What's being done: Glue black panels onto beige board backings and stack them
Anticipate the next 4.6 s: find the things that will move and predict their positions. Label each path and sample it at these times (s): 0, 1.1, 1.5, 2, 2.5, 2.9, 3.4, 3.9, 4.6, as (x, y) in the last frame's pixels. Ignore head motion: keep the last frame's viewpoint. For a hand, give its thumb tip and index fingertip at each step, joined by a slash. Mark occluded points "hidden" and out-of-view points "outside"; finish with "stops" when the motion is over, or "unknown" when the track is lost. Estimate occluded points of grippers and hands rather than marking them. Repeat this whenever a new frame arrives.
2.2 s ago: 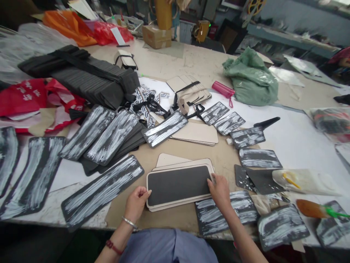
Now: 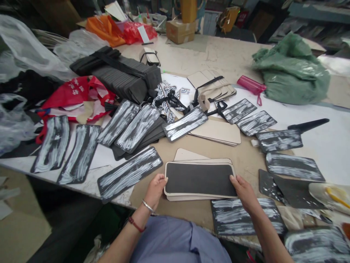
black panel on beige backing: (200, 179) (206, 179) (210, 181) (212, 185) (198, 183) (188, 183) stops
left hand: (170, 177)/(168, 179) (175, 178)/(175, 175) (176, 179)/(176, 176) (177, 180)/(177, 174) (165, 179)/(166, 177) (162, 181)/(162, 180) (161, 181)/(163, 180) (163, 183)/(163, 180) (163, 184)/(164, 180)
right hand: (230, 177)/(227, 178) (240, 177)/(241, 183) (245, 179)/(247, 184) (250, 188)/(251, 192) (233, 184)/(229, 186) (220, 185)/(224, 194) (220, 185)/(222, 191) (220, 184)/(218, 187) (220, 182)/(217, 184)

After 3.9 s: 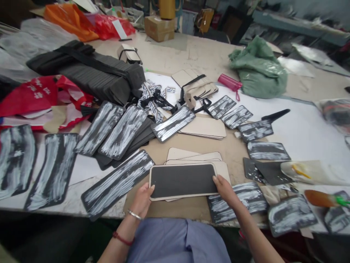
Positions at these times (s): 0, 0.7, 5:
black panel on beige backing: (183, 180) (182, 181) outside
black panel with glue-streaked side: (291, 214) (291, 214) outside
left hand: (158, 185)/(158, 183) (159, 186)/(159, 183) (243, 213)/(241, 209)
right hand: (213, 176)/(211, 180) (212, 175)/(210, 177) outside

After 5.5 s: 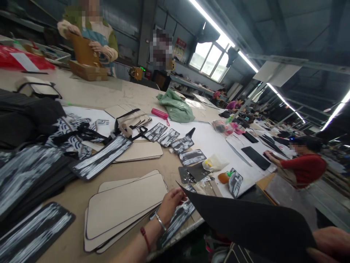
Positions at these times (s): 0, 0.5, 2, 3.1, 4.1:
black panel with glue-streaked side: (249, 223) (179, 203) (135, 196) stops
beige board backing: (126, 205) (126, 205) (126, 205) (126, 205) (131, 198)
left hand: (184, 193)/(187, 193) (125, 217)/(126, 220) (87, 220)/(90, 222) (90, 222)/(89, 225) (87, 220)/(90, 206)

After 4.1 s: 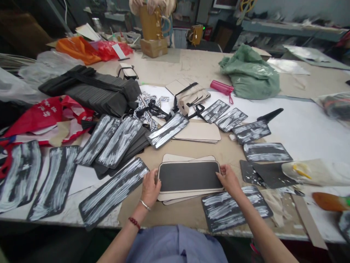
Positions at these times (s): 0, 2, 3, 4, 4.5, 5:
black panel with glue-streaked side: (189, 176) (124, 200) (169, 201) (163, 204) (175, 201) (180, 198)
black panel with glue-streaked side: (235, 207) (235, 207) (235, 207) (236, 208) (246, 211) (242, 211)
beige board backing: (189, 178) (118, 212) (166, 207) (164, 207) (176, 205) (180, 201)
left hand: (158, 180)/(159, 170) (67, 211)/(72, 199) (140, 201)/(143, 197) (137, 204)/(139, 196) (148, 200)/(148, 197) (155, 195)/(152, 196)
right hand: (218, 173)/(220, 169) (186, 171)/(184, 175) (198, 194)/(198, 198) (209, 221)/(211, 220) (223, 218)/(225, 223) (220, 201)/(220, 201)

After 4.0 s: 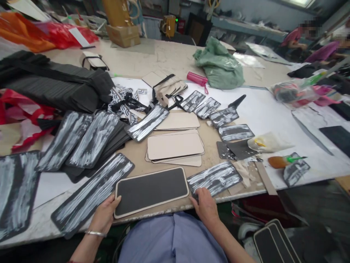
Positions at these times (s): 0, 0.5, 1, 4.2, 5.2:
black panel with glue-streaked side: (151, 191) (162, 187) (167, 183) (169, 185) (169, 185)
black panel with glue-streaked side: (215, 180) (223, 180) (219, 181) (177, 155) (176, 142)
beige board backing: (151, 193) (162, 188) (167, 184) (169, 187) (169, 187)
left hand: (123, 197)/(125, 190) (135, 191)/(135, 188) (141, 185)/(139, 187) (145, 163)/(146, 162) (150, 151)/(149, 148)
right hand: (194, 196)/(196, 195) (205, 191)/(208, 194) (202, 176)/(202, 177) (215, 145)/(218, 148) (198, 137)/(199, 136)

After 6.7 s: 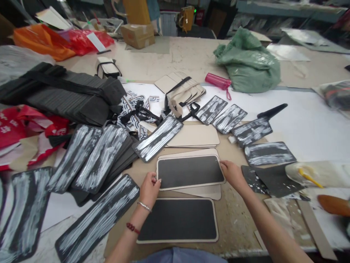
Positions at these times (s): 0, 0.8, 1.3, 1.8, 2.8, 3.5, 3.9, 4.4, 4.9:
black panel with glue-streaked side: (190, 172) (187, 173) (188, 173) (186, 175) (178, 221) (177, 220) stops
beige board backing: (190, 172) (188, 173) (188, 174) (186, 176) (176, 228) (175, 225) (177, 224) stops
left hand: (160, 180)/(157, 176) (161, 176)/(155, 183) (158, 177)/(153, 183) (158, 177)/(155, 183) (141, 224)/(139, 228) (141, 222)/(136, 230) (141, 221)/(136, 228) stops
right hand: (222, 164)/(219, 164) (217, 167)/(220, 169) (218, 167)/(223, 174) (218, 168)/(221, 175) (215, 218)/(218, 226) (214, 216)/(216, 221) stops

